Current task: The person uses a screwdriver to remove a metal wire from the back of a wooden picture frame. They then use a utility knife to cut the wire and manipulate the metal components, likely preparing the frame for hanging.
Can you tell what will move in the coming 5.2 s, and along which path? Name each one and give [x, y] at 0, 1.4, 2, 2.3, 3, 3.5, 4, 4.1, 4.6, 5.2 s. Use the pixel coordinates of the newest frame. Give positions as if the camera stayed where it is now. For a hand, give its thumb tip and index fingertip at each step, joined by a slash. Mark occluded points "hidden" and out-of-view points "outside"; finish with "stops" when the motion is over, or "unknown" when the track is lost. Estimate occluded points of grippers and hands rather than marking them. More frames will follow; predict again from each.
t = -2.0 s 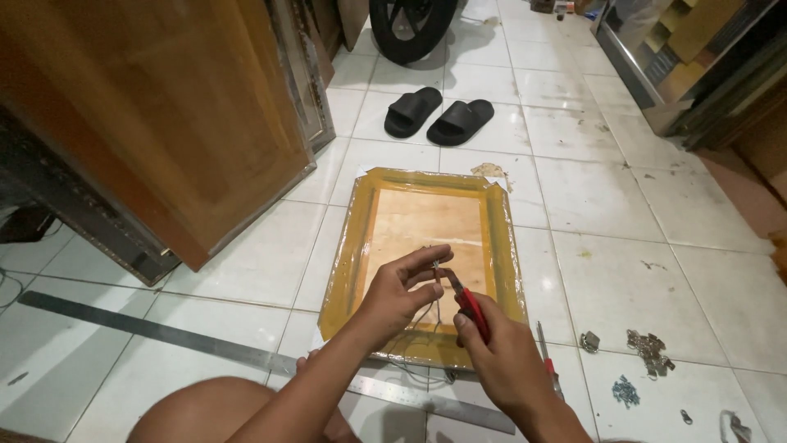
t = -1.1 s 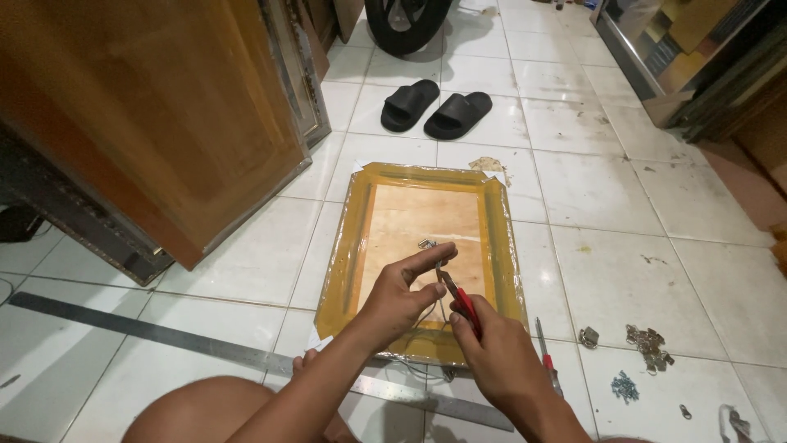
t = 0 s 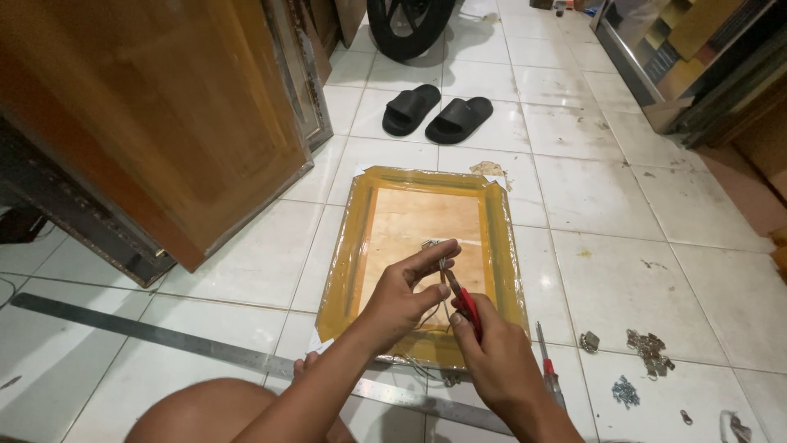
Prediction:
red utility knife: [465, 303] [485, 307] [508, 284] [510, 287] [510, 292] [515, 287] [510, 287] [510, 291] [505, 295] [541, 301]
thin gray hanging wire: [439, 313] [435, 311] [464, 313] [432, 381] [467, 306] [471, 312] [465, 320] [467, 320] [457, 316] [454, 320]
small metal hanger: [430, 245] [423, 240] [457, 267] [466, 275] [457, 270] [461, 274] [449, 281] [453, 282] [447, 271] [430, 252]
left hand: [447, 290]/[456, 246] [444, 286]/[445, 236] [463, 321]/[486, 278] [461, 328]/[492, 282] [468, 317]/[485, 267] [468, 323]/[492, 275] [468, 297]/[463, 268] [471, 301]/[466, 267] [464, 292]/[454, 252] [451, 278]/[439, 244]
right hand: [457, 314]/[452, 308] [462, 315]/[459, 320] [474, 300]/[482, 296] [477, 311]/[479, 297] [478, 295]/[493, 293] [479, 302]/[494, 295] [464, 298]/[487, 299] [470, 300]/[491, 299] [470, 301]/[489, 296] [509, 296]/[526, 292]

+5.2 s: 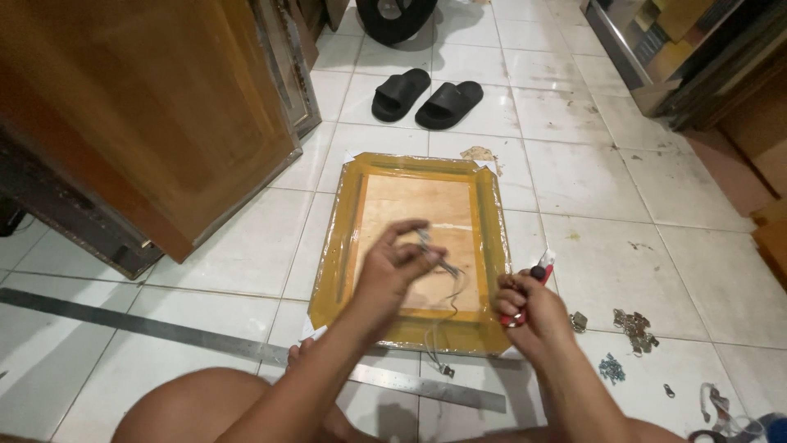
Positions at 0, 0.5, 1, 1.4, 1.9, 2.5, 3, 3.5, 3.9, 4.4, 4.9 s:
red utility knife: [532, 283] [505, 283] [506, 277] [516, 274] [500, 275] [500, 276] [503, 274] [489, 288] [498, 288] [484, 289] [497, 288]
thin gray hanging wire: [448, 303] [444, 307] [447, 315] [446, 315] [449, 329] [451, 327] [450, 323] [446, 326] stops
small metal hanger: [423, 236] [416, 248] [431, 259] [435, 262] [458, 279] [462, 283] [454, 279] [458, 284] [455, 279] [451, 289] [450, 285]
left hand: [444, 261]/[432, 227] [435, 259]/[422, 237] [446, 278]/[440, 254] [446, 282]/[437, 246] [456, 310]/[465, 268] [456, 289]/[460, 268] [451, 288]/[446, 263] [451, 292]/[430, 270] [446, 289]/[426, 269] [448, 301]/[427, 277] [446, 298]/[429, 275]
right hand: [502, 279]/[518, 274] [474, 282]/[484, 272] [478, 271]/[469, 279] [470, 289]/[472, 278] [458, 294]/[468, 281] [463, 291]/[466, 283] [466, 290]/[467, 279] [459, 305]/[467, 296] [462, 296]/[474, 296] [463, 303]/[466, 295] [465, 299]/[474, 295]

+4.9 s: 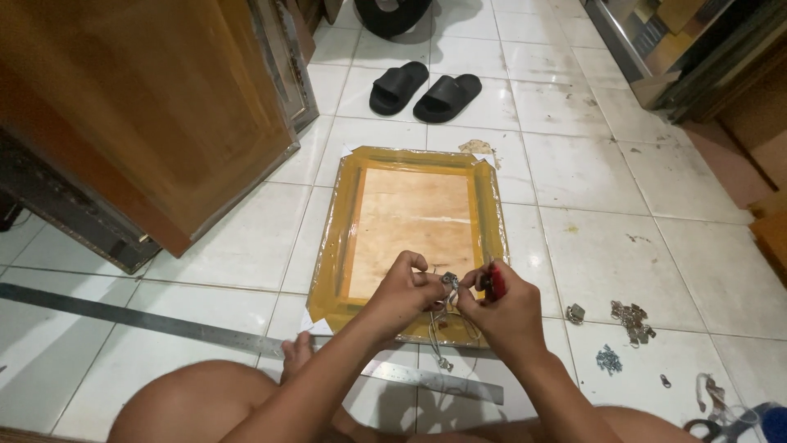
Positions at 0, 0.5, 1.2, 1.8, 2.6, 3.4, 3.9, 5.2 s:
red utility knife: [496, 282] [488, 285] [492, 279] [489, 285] [488, 284] [496, 280] [496, 266] [497, 269]
thin gray hanging wire: [440, 319] [439, 325] [435, 341] [438, 333] [436, 337] [444, 323] [439, 341] [441, 315]
left hand: [445, 293]/[428, 269] [443, 295]/[424, 276] [444, 287]/[460, 280] [445, 288]/[448, 291] [447, 289]/[447, 291] [443, 291]/[446, 288] [452, 292]/[449, 292] [435, 290]/[439, 287]

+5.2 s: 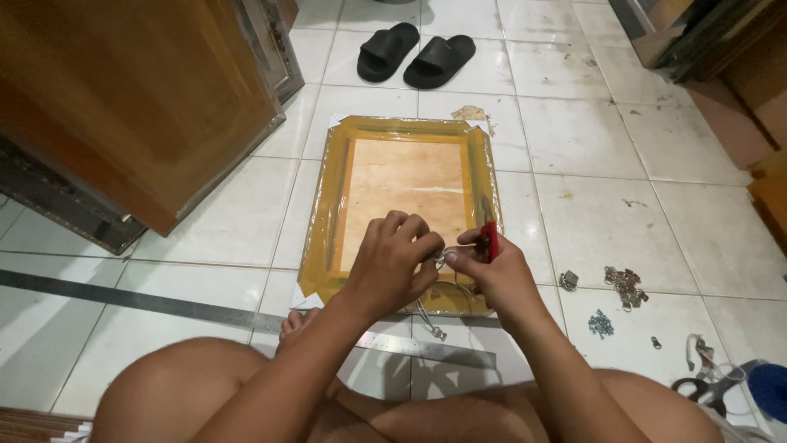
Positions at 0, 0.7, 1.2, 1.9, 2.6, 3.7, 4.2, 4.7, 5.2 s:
red utility knife: [489, 240] [511, 236] [489, 241] [487, 240] [488, 245] [500, 246] [498, 248] [478, 245] [474, 243]
left hand: [426, 263]/[430, 259] [421, 257]/[423, 252] [426, 246]/[432, 240] [429, 257]/[431, 234] [434, 260]/[439, 262] [434, 265]/[433, 271] [422, 254]/[421, 263] [425, 255]/[424, 263] [432, 257]/[429, 251]
right hand: [448, 264]/[459, 246] [477, 236]/[486, 230] [450, 262]/[460, 247] [453, 255]/[455, 244] [450, 257]/[455, 246] [453, 263]/[468, 248] [484, 223]/[479, 240] [442, 259]/[448, 249] [450, 270]/[449, 266]

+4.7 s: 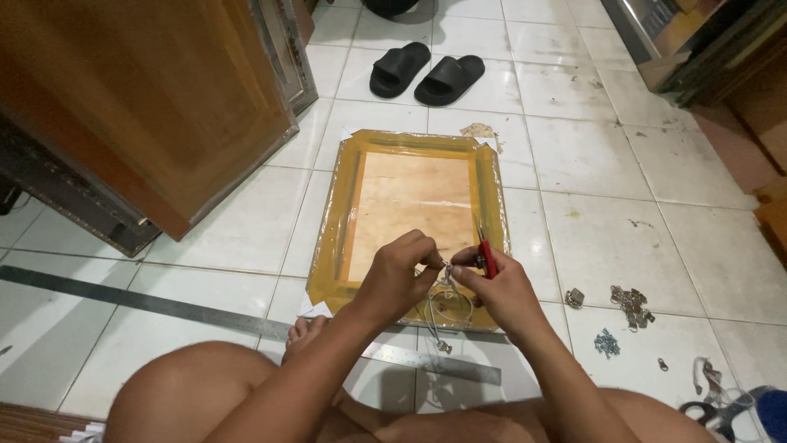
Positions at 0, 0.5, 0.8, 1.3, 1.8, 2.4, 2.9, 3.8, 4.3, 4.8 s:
red utility knife: [486, 256] [481, 254] [537, 245] [538, 245] [485, 257] [536, 261] [520, 255] [463, 264] [557, 247] [500, 260]
thin gray hanging wire: [445, 297] [449, 296] [437, 237] [437, 259] [445, 285] [466, 242] [466, 273] [425, 242] [415, 225] [381, 235]
small metal hanger: [444, 265] [443, 260] [396, 225] [417, 236] [443, 265] [415, 238] [405, 258] [391, 287] stops
left hand: [433, 264]/[432, 272] [440, 267]/[437, 261] [388, 233]/[385, 231] [412, 239]/[408, 236] [442, 266]/[439, 265] [418, 244]/[414, 242] [403, 269]/[406, 265] [426, 230]/[430, 245] [294, 188]/[290, 189] [456, 274]/[446, 262]
right hand: [450, 268]/[456, 259] [457, 280]/[456, 276] [504, 251]/[510, 248] [510, 251]/[517, 240] [449, 275]/[461, 262] [517, 243]/[530, 245] [490, 249]/[499, 245] [435, 276]/[445, 263] [522, 245]/[523, 255] [476, 263]/[466, 245]

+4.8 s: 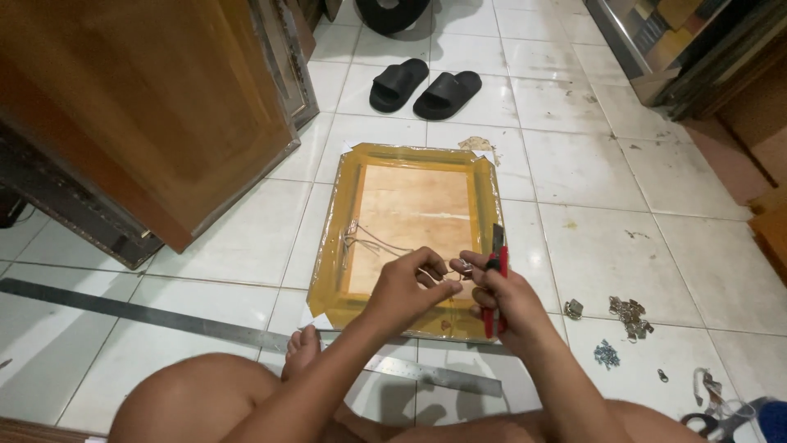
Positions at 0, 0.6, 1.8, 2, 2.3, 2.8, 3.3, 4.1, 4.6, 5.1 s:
red utility knife: [497, 271] [494, 266] [485, 270] [512, 265] [581, 267] [682, 287] [481, 244] [439, 272] [416, 280] [412, 280]
thin gray hanging wire: [380, 246] [380, 244] [378, 244] [420, 252] [440, 237] [487, 242] [515, 267] [487, 266] [472, 268] [473, 266]
left hand: [454, 284]/[444, 273] [454, 284]/[454, 267] [447, 272]/[449, 270] [404, 251]/[406, 250] [345, 220]/[347, 223] [303, 237]/[311, 229] [380, 253]/[376, 252] [410, 270]/[409, 268] [378, 241]/[375, 240] [365, 241]/[365, 236]
right hand: [473, 274]/[463, 256] [460, 267]/[460, 261] [459, 281]/[463, 273] [486, 271]/[492, 264] [566, 263]/[575, 251] [688, 283]/[702, 283] [468, 245]/[477, 233] [414, 265]/[413, 269] [397, 284]/[402, 284] [400, 294]/[407, 288]

